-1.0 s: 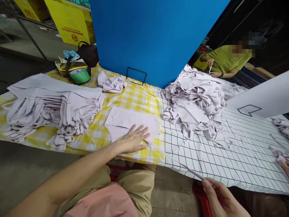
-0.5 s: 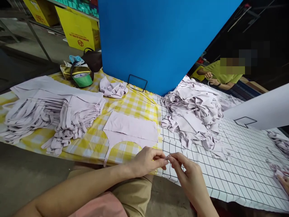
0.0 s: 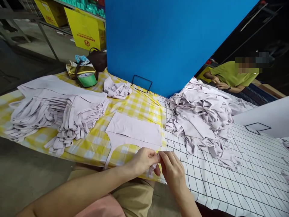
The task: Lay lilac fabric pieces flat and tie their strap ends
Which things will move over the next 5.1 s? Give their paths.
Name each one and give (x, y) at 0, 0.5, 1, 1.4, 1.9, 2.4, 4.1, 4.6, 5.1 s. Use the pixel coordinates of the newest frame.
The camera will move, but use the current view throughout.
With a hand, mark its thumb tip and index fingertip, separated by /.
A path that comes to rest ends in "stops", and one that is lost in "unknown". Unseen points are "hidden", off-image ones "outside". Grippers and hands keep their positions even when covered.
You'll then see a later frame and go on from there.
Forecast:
left hand: (166, 155)/(159, 166) (144, 140)/(143, 141) (145, 137)/(146, 138) (145, 137)/(146, 138) (145, 137)/(146, 138) (145, 137)/(145, 139) (118, 143)/(124, 134) (117, 143)/(124, 134) (114, 140)/(124, 136)
right hand: (163, 157)/(156, 155) (155, 146)/(151, 145) (151, 139)/(148, 140) (151, 139)/(148, 140) (151, 138)/(148, 139) (149, 138)/(146, 138) (112, 207)/(110, 199) unknown

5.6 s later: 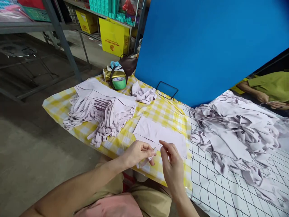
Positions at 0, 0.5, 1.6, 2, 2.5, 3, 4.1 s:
lilac fabric top with straps: (159, 139) (162, 135) (165, 134) (164, 133) (165, 133) (166, 136) (172, 142)
left hand: (159, 152)/(154, 160) (156, 150)/(150, 157) (151, 136)/(150, 137) (151, 136)/(150, 137) (150, 135)/(149, 138) (149, 137)/(150, 138) (149, 140)/(153, 136)
right hand: (162, 149)/(157, 144) (155, 152)/(150, 147) (155, 137)/(152, 138) (156, 137)/(152, 138) (154, 136)/(150, 136) (150, 141)/(152, 137) (148, 188)/(147, 177)

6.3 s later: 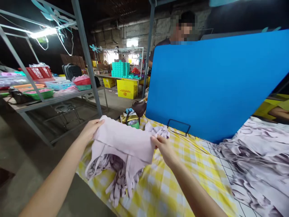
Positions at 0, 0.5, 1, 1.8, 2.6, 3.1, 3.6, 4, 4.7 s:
lilac fabric top with straps: (123, 146) (128, 141) (124, 140) stops
lilac fabric top with straps: (269, 184) (269, 184) outside (197, 211) outside outside outside outside outside
right hand: (151, 137)/(149, 143) (152, 143)/(153, 140) (256, 180)/(255, 181) outside (223, 206)/(219, 202) outside outside outside (260, 216)/(251, 215)

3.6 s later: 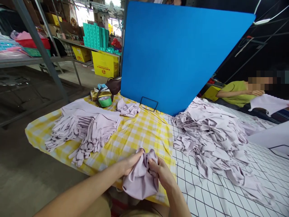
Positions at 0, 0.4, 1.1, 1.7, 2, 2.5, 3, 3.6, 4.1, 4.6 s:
lilac fabric top with straps: (142, 176) (146, 192) (138, 174) (139, 165) (137, 166) (136, 166) (131, 166) (132, 165) (132, 165) hidden
left hand: (145, 150)/(152, 160) (127, 185)/(123, 182) (125, 139)/(126, 139) (115, 168)/(114, 169) (119, 157)/(118, 160) (117, 157)/(119, 160) (110, 177)/(117, 174) (109, 170)/(113, 168) (111, 167)/(109, 169) (113, 134)/(111, 137)
right hand: (149, 159)/(148, 160) (159, 206)/(166, 208) (177, 149)/(174, 150) (158, 180)/(155, 184) (157, 185)/(154, 185) (151, 181)/(152, 184) (160, 163)/(162, 172) (166, 170)/(159, 176) (167, 178)/(167, 185) (195, 148)/(196, 151)

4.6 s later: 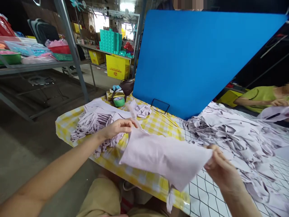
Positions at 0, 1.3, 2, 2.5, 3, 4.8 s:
lilac fabric top with straps: (163, 157) (153, 174) (150, 149) (181, 164) (140, 160) (164, 166)
left hand: (132, 130)/(129, 133) (129, 175)/(127, 177) (121, 130)/(116, 134) (85, 87)/(83, 99) (158, 141)/(156, 145) (137, 134)/(138, 135)
right hand: (212, 152)/(212, 155) (137, 151)/(138, 155) (174, 174)/(166, 165) unknown

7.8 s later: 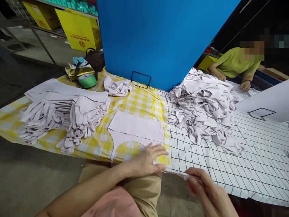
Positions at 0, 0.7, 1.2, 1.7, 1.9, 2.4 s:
left hand: (164, 167)/(168, 154) (167, 159)/(160, 166) (157, 149)/(155, 149) (156, 147)/(157, 149) (156, 147)/(157, 151) (154, 147)/(156, 151)
right hand: (186, 176)/(182, 175) (162, 159)/(158, 154) (163, 153)/(156, 149) (159, 147)/(155, 147) stops

